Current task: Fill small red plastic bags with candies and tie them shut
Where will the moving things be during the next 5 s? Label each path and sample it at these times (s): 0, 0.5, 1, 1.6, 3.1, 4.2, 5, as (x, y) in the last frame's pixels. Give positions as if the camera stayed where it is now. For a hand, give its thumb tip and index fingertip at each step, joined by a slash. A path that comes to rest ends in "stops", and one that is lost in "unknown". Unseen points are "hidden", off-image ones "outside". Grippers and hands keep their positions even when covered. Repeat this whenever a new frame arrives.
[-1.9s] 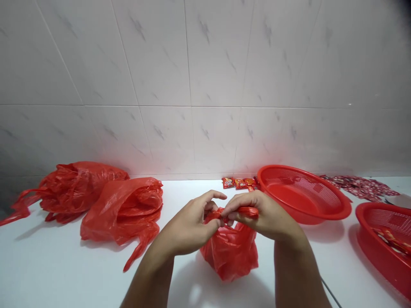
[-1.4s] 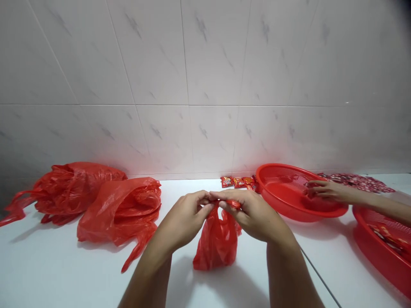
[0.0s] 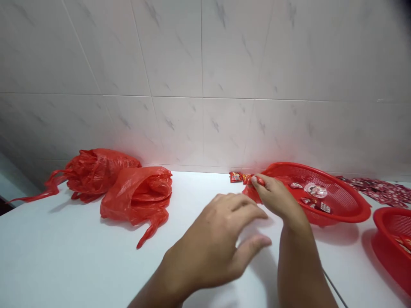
small red plastic bag: hidden hidden hidden (140, 210) (250, 197) (227, 211) (215, 205)
red plastic outer bag: (136, 195) (136, 195) (136, 195) (136, 195) (155, 195) (157, 197) (157, 197)
right hand: (251, 178)/(251, 189) (169, 270)/(160, 258) (236, 202)/(229, 194) (258, 202)/(248, 193) (277, 161)/(272, 167) (232, 175)/(234, 190) (224, 207)/(217, 206)

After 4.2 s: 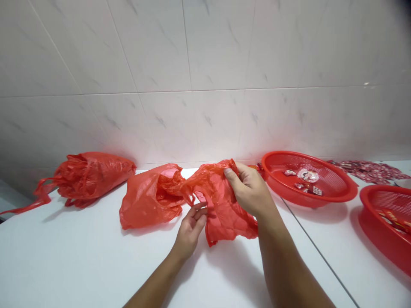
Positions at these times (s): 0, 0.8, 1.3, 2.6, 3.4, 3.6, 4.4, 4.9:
small red plastic bag: (223, 204) (212, 199) hidden (213, 216) (223, 235) (222, 236) (228, 230) (229, 228)
left hand: (206, 216)/(208, 205) (198, 222)/(205, 203) unknown
right hand: (225, 168)/(228, 183) (218, 200)/(212, 199) unknown

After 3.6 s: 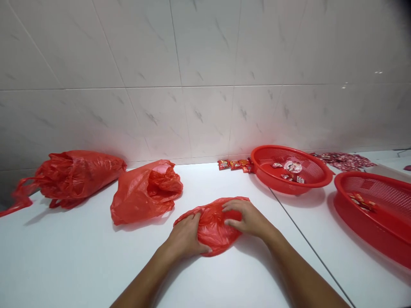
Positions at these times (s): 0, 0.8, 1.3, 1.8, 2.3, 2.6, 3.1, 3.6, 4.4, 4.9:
small red plastic bag: (214, 226) (220, 221) (221, 218) (224, 218) (221, 220) (221, 222) (221, 225) (217, 219) (216, 217) (216, 216)
round red plastic colander: (291, 169) (291, 169) (290, 168) (290, 163) (237, 165) (228, 165) (221, 161) (217, 164) (211, 170) (213, 158)
handful of wrapped candies: (292, 170) (292, 170) (292, 170) (296, 168) (248, 169) (241, 167) (238, 167) (221, 195) (220, 211) (220, 211)
left hand: (207, 249)/(205, 216) (220, 235)/(219, 212) (210, 229)/(209, 208) (209, 223)/(213, 214) (209, 233)/(211, 215) (209, 233)/(211, 215) (209, 234)/(212, 216) (201, 221)/(201, 205) stops
right hand: (227, 225)/(221, 215) (232, 248)/(219, 202) (299, 178)/(289, 185) (280, 183)/(278, 182) (259, 188)/(251, 188) (253, 190)/(245, 187) (240, 196)/(238, 197) (239, 197)/(238, 193) (243, 193)/(242, 189) (246, 191)/(245, 186)

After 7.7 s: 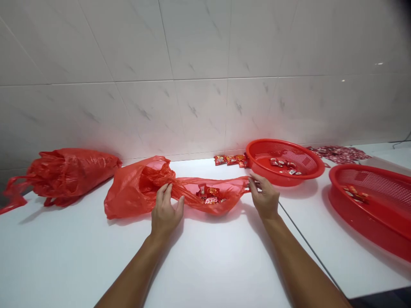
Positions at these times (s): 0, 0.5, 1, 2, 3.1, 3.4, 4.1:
small red plastic bag: (209, 197) (208, 201) (206, 192) (216, 204) (210, 207) (210, 202) (219, 193)
left hand: (182, 196)/(173, 183) (176, 196)/(173, 196) (174, 162)/(177, 164) (209, 173)/(213, 177) (208, 172)/(220, 171) (201, 178)/(203, 183) (207, 166)/(206, 174)
right hand: (251, 180)/(250, 175) (242, 184)/(251, 189) (237, 150)/(241, 160) (208, 169)/(222, 188) (227, 180)/(205, 181) (212, 176)/(213, 183) (207, 176)/(218, 187)

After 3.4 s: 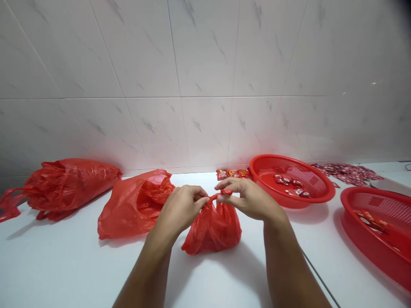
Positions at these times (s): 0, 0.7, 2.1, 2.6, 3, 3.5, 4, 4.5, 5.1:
small red plastic bag: (214, 229) (225, 222) hidden hidden hidden hidden hidden hidden hidden
red plastic outer bag: (134, 204) (134, 204) (134, 204) (134, 204) (131, 207) (129, 209) (116, 214) (102, 220) (102, 220)
small red plastic bag: hidden hidden hidden hidden hidden hidden hidden (199, 223) (228, 185)
left hand: (205, 199)/(207, 205) (212, 189)/(211, 196) unknown
right hand: (218, 200)/(218, 207) (213, 203)/(224, 214) (257, 193)/(249, 182) (233, 227)/(226, 206) (236, 248)/(224, 220) (239, 237)/(226, 214) (240, 230)/(226, 206) (220, 210)/(206, 203) (242, 166)/(253, 191)

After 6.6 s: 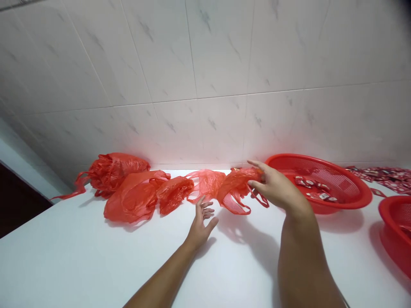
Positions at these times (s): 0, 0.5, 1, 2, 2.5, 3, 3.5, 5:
small red plastic bag: (239, 188) (245, 208) (223, 195) (215, 203) (214, 192) (198, 214) (226, 191) (226, 223)
left hand: (215, 215)/(203, 197) (223, 234)/(231, 226) (226, 229)/(222, 208) (198, 215)/(193, 194) (201, 215)/(196, 198) (210, 220)/(215, 204) (208, 218)/(212, 214) unknown
right hand: (250, 181)/(248, 162) (243, 187)/(238, 165) (238, 198)/(229, 173) (236, 188)/(224, 173) (245, 192)/(227, 171) (226, 219)/(197, 190) (257, 186)/(245, 162) (241, 241)/(239, 232)

